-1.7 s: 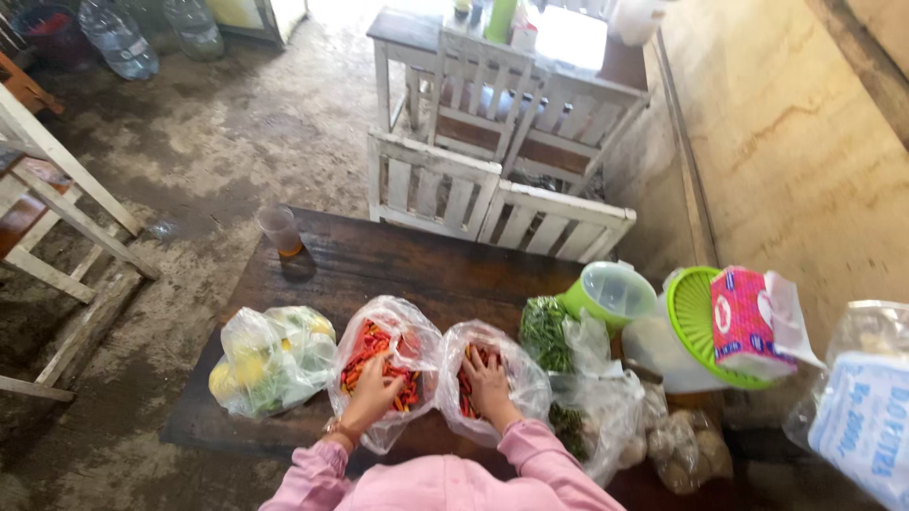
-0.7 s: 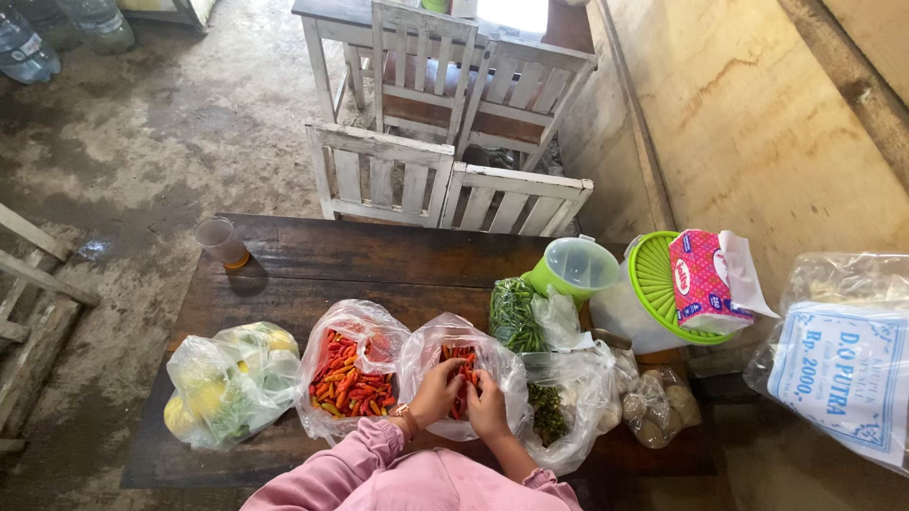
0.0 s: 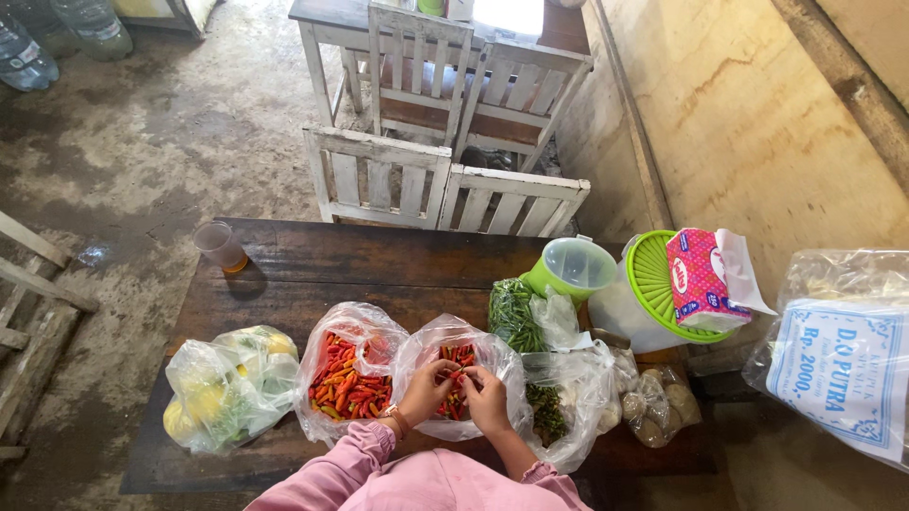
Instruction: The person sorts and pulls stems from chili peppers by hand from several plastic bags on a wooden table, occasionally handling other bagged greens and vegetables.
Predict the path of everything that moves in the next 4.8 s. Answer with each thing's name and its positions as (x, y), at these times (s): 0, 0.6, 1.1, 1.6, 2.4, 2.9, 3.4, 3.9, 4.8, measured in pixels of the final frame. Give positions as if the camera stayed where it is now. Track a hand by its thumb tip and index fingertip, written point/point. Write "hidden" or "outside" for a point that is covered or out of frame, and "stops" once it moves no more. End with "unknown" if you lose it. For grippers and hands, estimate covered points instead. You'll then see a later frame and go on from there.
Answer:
red chili pepper: (456, 375) (455, 372) (456, 383) (465, 387) (454, 397) (425, 374) hidden hidden hidden
left hand: (453, 378)/(457, 367) (457, 378)/(457, 364) (441, 370)/(445, 364) (458, 392)/(467, 382) (455, 404)/(452, 399) (424, 377)/(422, 372) (324, 357)/(323, 345) (347, 368)/(346, 353) (445, 373)/(450, 360)
right hand: (463, 378)/(461, 372) (462, 374)/(460, 369) (468, 382)/(466, 377) (472, 384)/(466, 392) (463, 397)/(462, 395) (534, 376)/(534, 371) (456, 367)/(451, 358) (453, 376)/(453, 371) (455, 362)/(450, 366)

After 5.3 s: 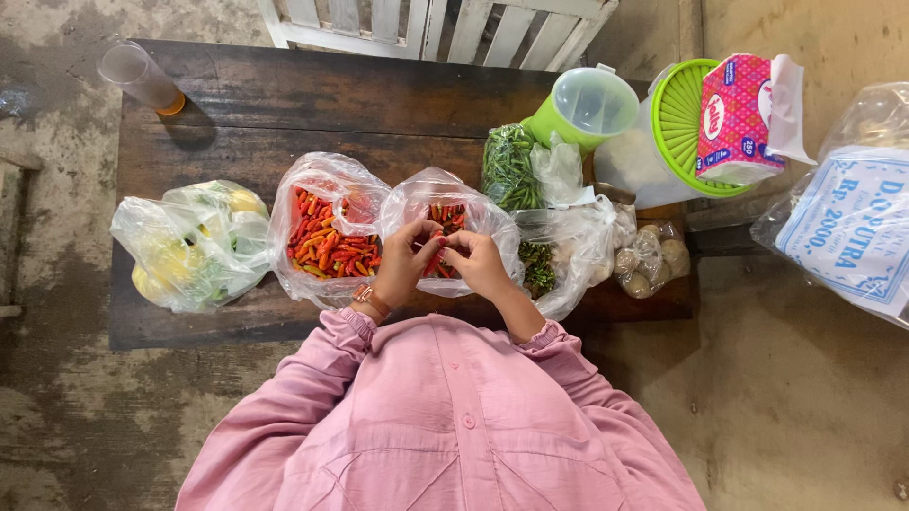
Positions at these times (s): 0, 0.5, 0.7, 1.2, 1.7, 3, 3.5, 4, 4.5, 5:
small handful of red chili peppers: (439, 248) (444, 250) (426, 246) (434, 253) (457, 288) hidden hidden hidden hidden hidden
left hand: (440, 240)/(439, 233) (442, 248)/(443, 241) (430, 249)/(433, 240) (446, 258)/(445, 250) (455, 283)/(457, 281) (427, 245)/(431, 216) (474, 255)/(477, 239) (466, 267)/(482, 249) (475, 258)/(476, 245) (479, 255)/(480, 248)
right hand: (442, 251)/(439, 248) (458, 240)/(455, 242) (488, 244)/(484, 246) (500, 260)/(502, 243) (475, 288)/(473, 290) (475, 243)/(470, 236) (487, 247)/(486, 238) (493, 258)/(490, 254) (490, 243)/(490, 239) (487, 245)/(485, 241)

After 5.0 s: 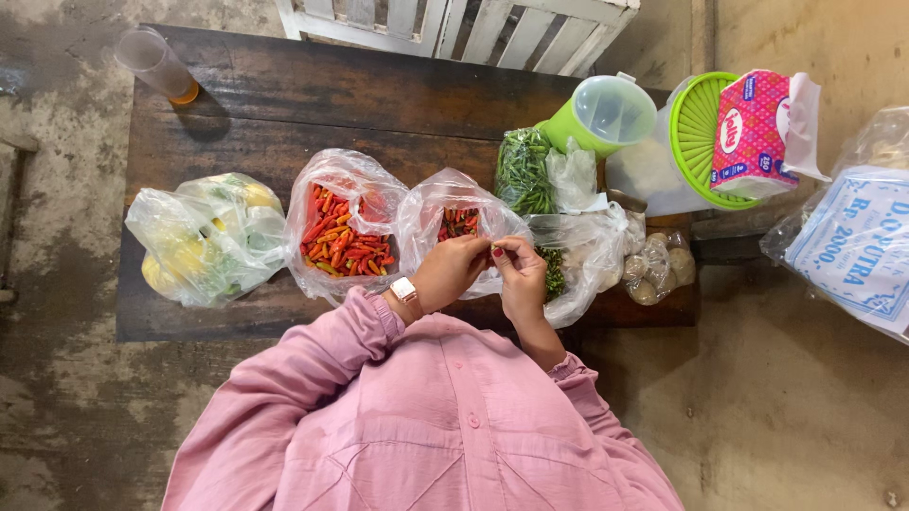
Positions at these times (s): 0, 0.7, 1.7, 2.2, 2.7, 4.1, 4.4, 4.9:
left hand: (488, 261)/(489, 253) (340, 228)/(337, 230) (442, 238)/(445, 232) (465, 246)/(471, 237) (455, 272)/(465, 271) (386, 243)/(385, 223) (456, 246)/(471, 223) (470, 224)/(472, 219)
right hand: (495, 250)/(493, 246) (563, 262)/(564, 258) (462, 259)/(461, 256) (478, 241)/(477, 233) (481, 268)/(476, 272) (447, 231)/(450, 231) (477, 238)/(476, 235) (494, 225)/(488, 223)

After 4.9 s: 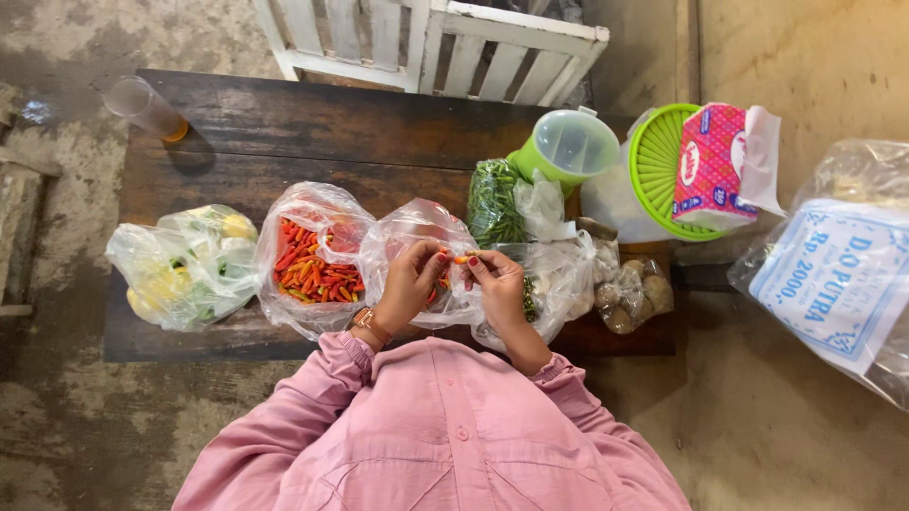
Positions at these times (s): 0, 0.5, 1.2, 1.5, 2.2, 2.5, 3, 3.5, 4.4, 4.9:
left hand: (445, 259)/(447, 253) (459, 275)/(463, 260) (295, 257)/(294, 244) (327, 270)/(323, 247) (429, 274)/(430, 266) (414, 277)/(419, 271) (298, 262)/(295, 246) (406, 269)/(405, 253) (439, 280)/(447, 266) (447, 297)/(456, 283)
right hand: (471, 259)/(465, 257) (480, 266)/(473, 266) (472, 275)/(476, 275) (406, 291)/(418, 277) (439, 275)/(438, 270) (436, 280)/(432, 279) (420, 275)/(422, 275) (433, 272)/(433, 269) (457, 272)/(453, 272) (454, 286)/(452, 288)

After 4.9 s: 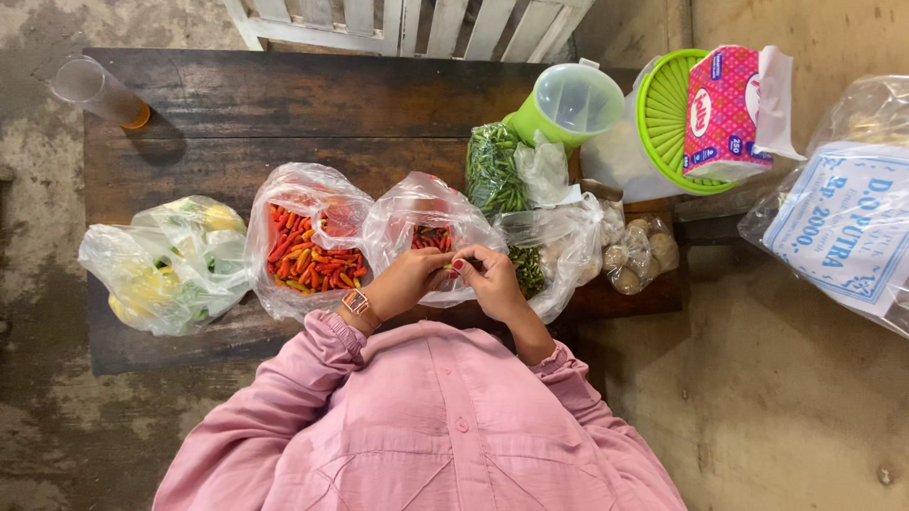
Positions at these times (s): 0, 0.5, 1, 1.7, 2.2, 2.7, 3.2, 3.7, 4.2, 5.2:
left hand: (452, 276)/(460, 261) (341, 241)/(345, 230) (320, 258)/(305, 231) (398, 255)/(399, 231) (449, 276)/(455, 263) (445, 276)/(448, 268) (439, 254)/(440, 242) (474, 273)/(479, 262) (459, 275)/(459, 268) (333, 235)/(329, 234)
right hand: (457, 264)/(455, 266) (544, 266)/(542, 250) (449, 260)/(447, 256) (445, 264)/(443, 258) (469, 264)/(467, 267) (459, 261)/(458, 264) (509, 241)/(506, 233) (492, 277)/(493, 266) (468, 273)/(470, 271) (545, 256)/(551, 257)

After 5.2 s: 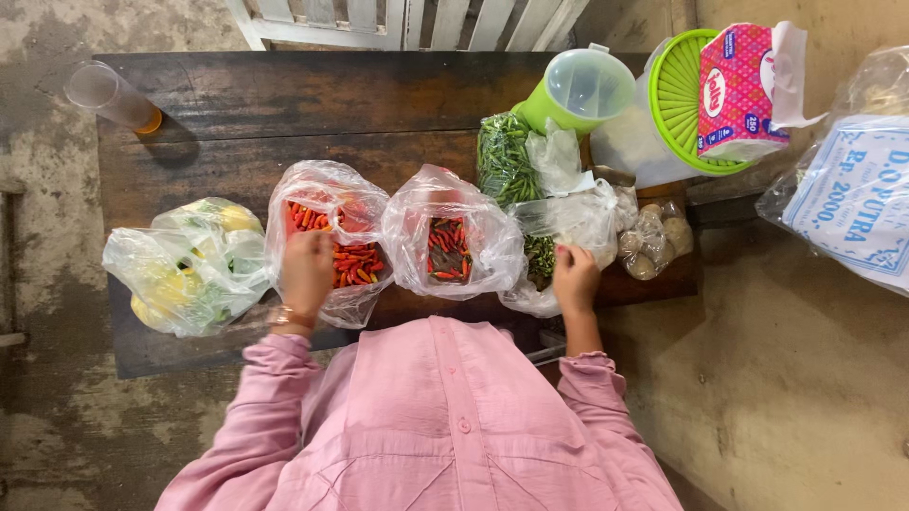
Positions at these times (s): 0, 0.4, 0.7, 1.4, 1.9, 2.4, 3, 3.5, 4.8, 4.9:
clear plastic bag of red chilies with stems: (450, 238) (439, 230) (432, 226) (432, 219) (455, 238) (445, 231) (448, 233) (436, 230) stops
left hand: (338, 235)/(334, 234) (399, 227)/(398, 215) (369, 234)/(374, 216) (340, 195)/(348, 195) (383, 242)/(388, 234) (333, 218)/(362, 176) (394, 222)/(392, 197) (401, 247)/(409, 222) (345, 262)/(341, 251) (326, 265)/(314, 249)
right hand: (552, 248)/(559, 248) (483, 200)/(479, 199) (502, 193)/(494, 186) (520, 218)/(506, 215) (524, 213)/(512, 214) (565, 213)/(560, 224) (511, 221)/(518, 214) (455, 242)/(449, 229) (416, 233)/(413, 228) (406, 236)/(407, 229)

